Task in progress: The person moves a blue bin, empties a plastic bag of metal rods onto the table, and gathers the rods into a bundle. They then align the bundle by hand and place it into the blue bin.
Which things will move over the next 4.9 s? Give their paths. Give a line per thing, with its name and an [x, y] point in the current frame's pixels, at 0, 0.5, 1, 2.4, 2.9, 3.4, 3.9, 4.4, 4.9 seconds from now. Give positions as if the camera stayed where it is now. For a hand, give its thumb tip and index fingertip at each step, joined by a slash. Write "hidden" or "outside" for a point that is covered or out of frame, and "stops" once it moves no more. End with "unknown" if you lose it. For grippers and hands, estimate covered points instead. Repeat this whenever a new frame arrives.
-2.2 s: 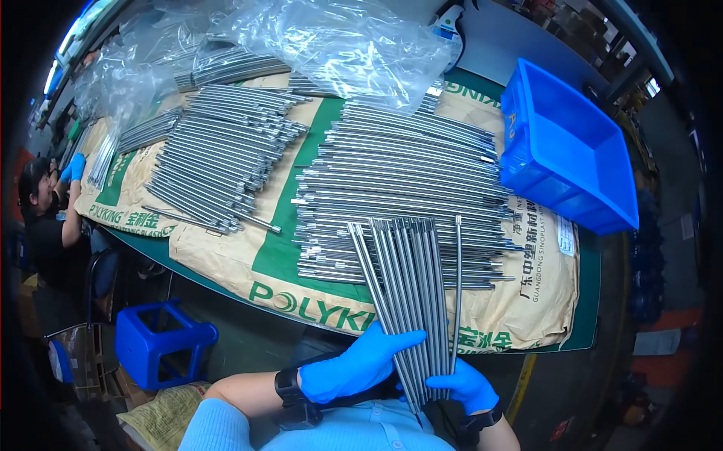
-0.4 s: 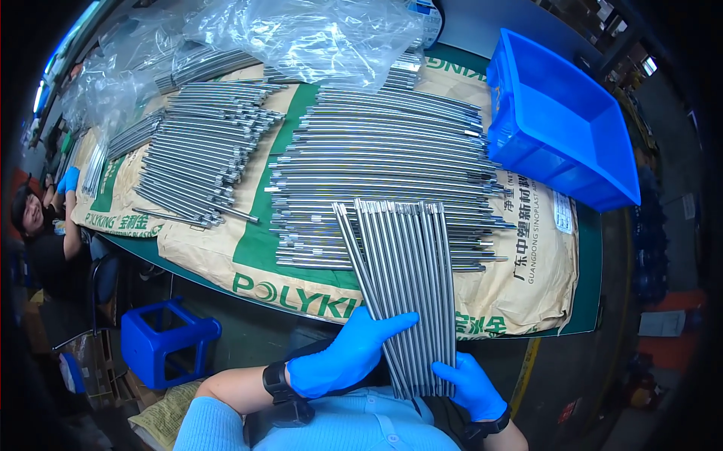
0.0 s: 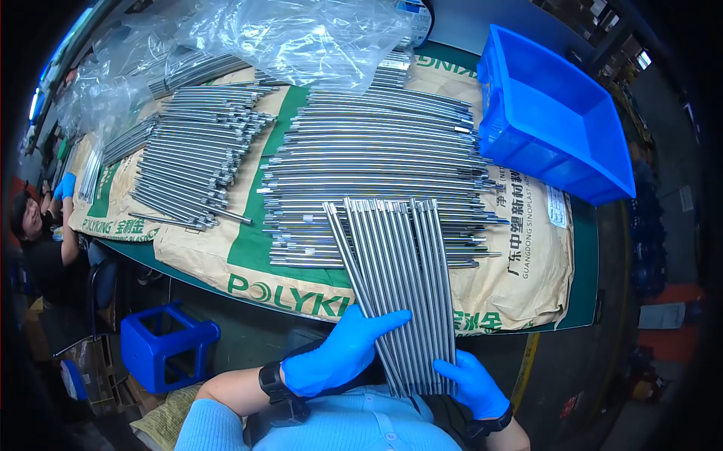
bundle of metal rods: [400, 290] [400, 289] [398, 291] [406, 290] [398, 314] [393, 306] [392, 307] [394, 305] [388, 308]
left hand: [409, 317]/[402, 294] [407, 319]/[402, 297] [408, 318]/[404, 298] [404, 309]/[409, 297] [380, 318]/[398, 302] [380, 365]/[384, 339] [373, 364]/[384, 345] [393, 357]/[403, 341] [376, 355]/[386, 343]

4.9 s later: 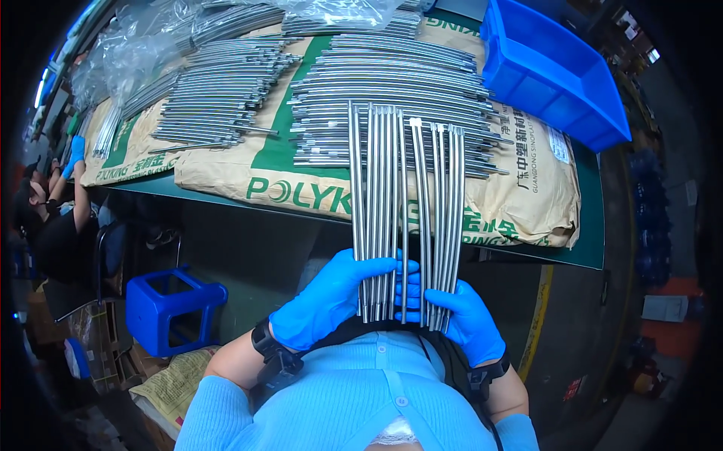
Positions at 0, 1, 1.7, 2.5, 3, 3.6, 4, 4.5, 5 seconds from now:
bundle of metal rods: [404, 214] [397, 217] [399, 223] [376, 236] [326, 190] [509, 43] [600, 137] [561, 162] [552, 187]
left hand: [393, 259]/[402, 254] [385, 265]/[398, 258] [394, 267]/[403, 258] [378, 267]/[409, 259] [300, 145]/[376, 176] [341, 88]/[385, 106] [470, 149]/[473, 140] [619, 198]/[620, 126] [601, 241]/[617, 202]
right hand: [428, 295]/[413, 273] [433, 302]/[416, 278] [426, 298]/[415, 279] [419, 330]/[408, 309] [350, 188]/[298, 138] [462, 49]/[467, 37] [571, 138]/[576, 131] [492, 190]/[509, 155] [482, 205]/[510, 160]

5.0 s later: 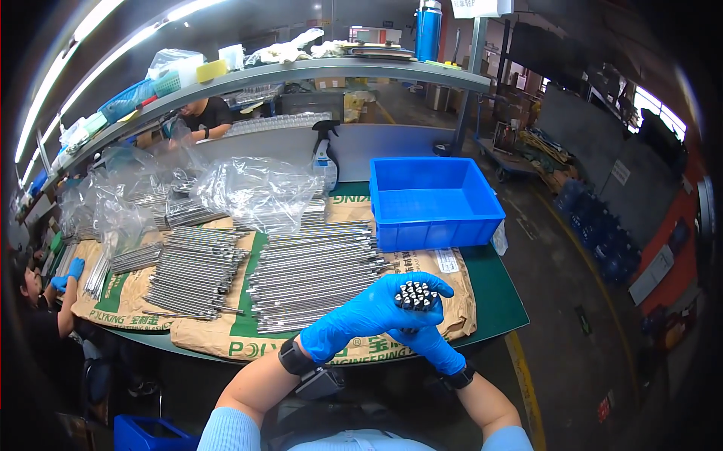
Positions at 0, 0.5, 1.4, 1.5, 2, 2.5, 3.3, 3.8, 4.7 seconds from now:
bundle of metal rods: [415, 302] [408, 277] [329, 305] [328, 305] [327, 306] [332, 299] [447, 189] [435, 228] hidden
left hand: [435, 320]/[446, 291] [429, 294]/[425, 284] [343, 300]/[345, 296] [341, 299]/[343, 295] [338, 299]/[340, 295] [350, 294]/[355, 291] [339, 334]/[347, 328] [310, 332]/[322, 331] [267, 326]/[253, 313]
right hand: [385, 331]/[394, 295] [387, 323]/[390, 315] [378, 337]/[383, 319] [379, 337]/[383, 319] [378, 335]/[381, 318] [375, 336]/[379, 316] [449, 197]/[446, 186] [431, 229]/[431, 229] [395, 313]/[396, 292]

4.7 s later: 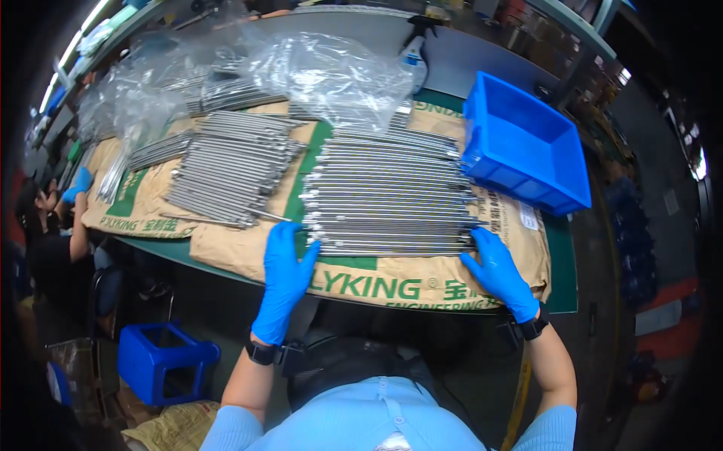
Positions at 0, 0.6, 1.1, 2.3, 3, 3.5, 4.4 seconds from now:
bundle of metal rods: [391, 246] [391, 246] [389, 254] [364, 260] [400, 218] [488, 194] [454, 218]
left hand: [316, 244]/[301, 225] [330, 253]/[310, 223] [328, 261]/[312, 228] [324, 276]/[325, 262] [333, 236]/[312, 180] [527, 220]/[515, 175] [475, 219]/[478, 197]
right hand: [468, 256]/[475, 233] [451, 257]/[461, 234] [449, 266]/[459, 245] [407, 268]/[397, 250] [416, 244]/[420, 223] [436, 235]/[446, 221] [475, 213]/[475, 181]

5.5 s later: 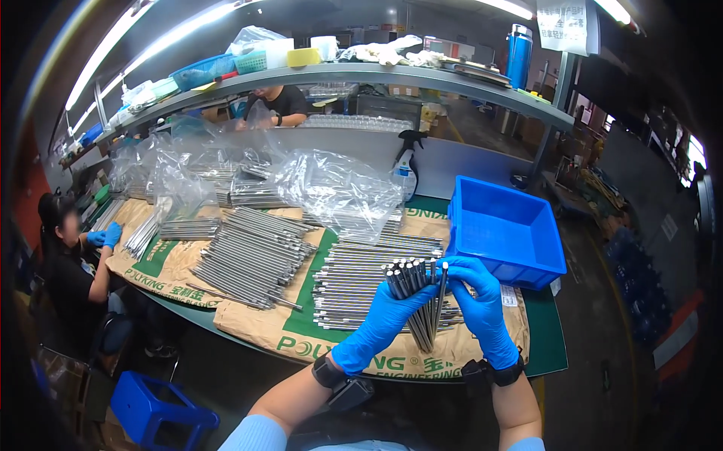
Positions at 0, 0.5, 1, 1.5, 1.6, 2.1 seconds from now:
bundle of metal rods: [418, 298] [421, 278] [440, 260] [441, 257] [439, 259] [418, 292]
left hand: [432, 290]/[433, 274] [430, 267]/[428, 255] [430, 264]/[434, 244] [438, 255]/[429, 240] [440, 259]/[431, 244] [439, 294]/[432, 279]
right hand: [447, 283]/[441, 268] [448, 261]/[439, 247] [466, 241]/[453, 233] [453, 263]/[447, 242] [447, 268]/[446, 245] [447, 287]/[441, 270]

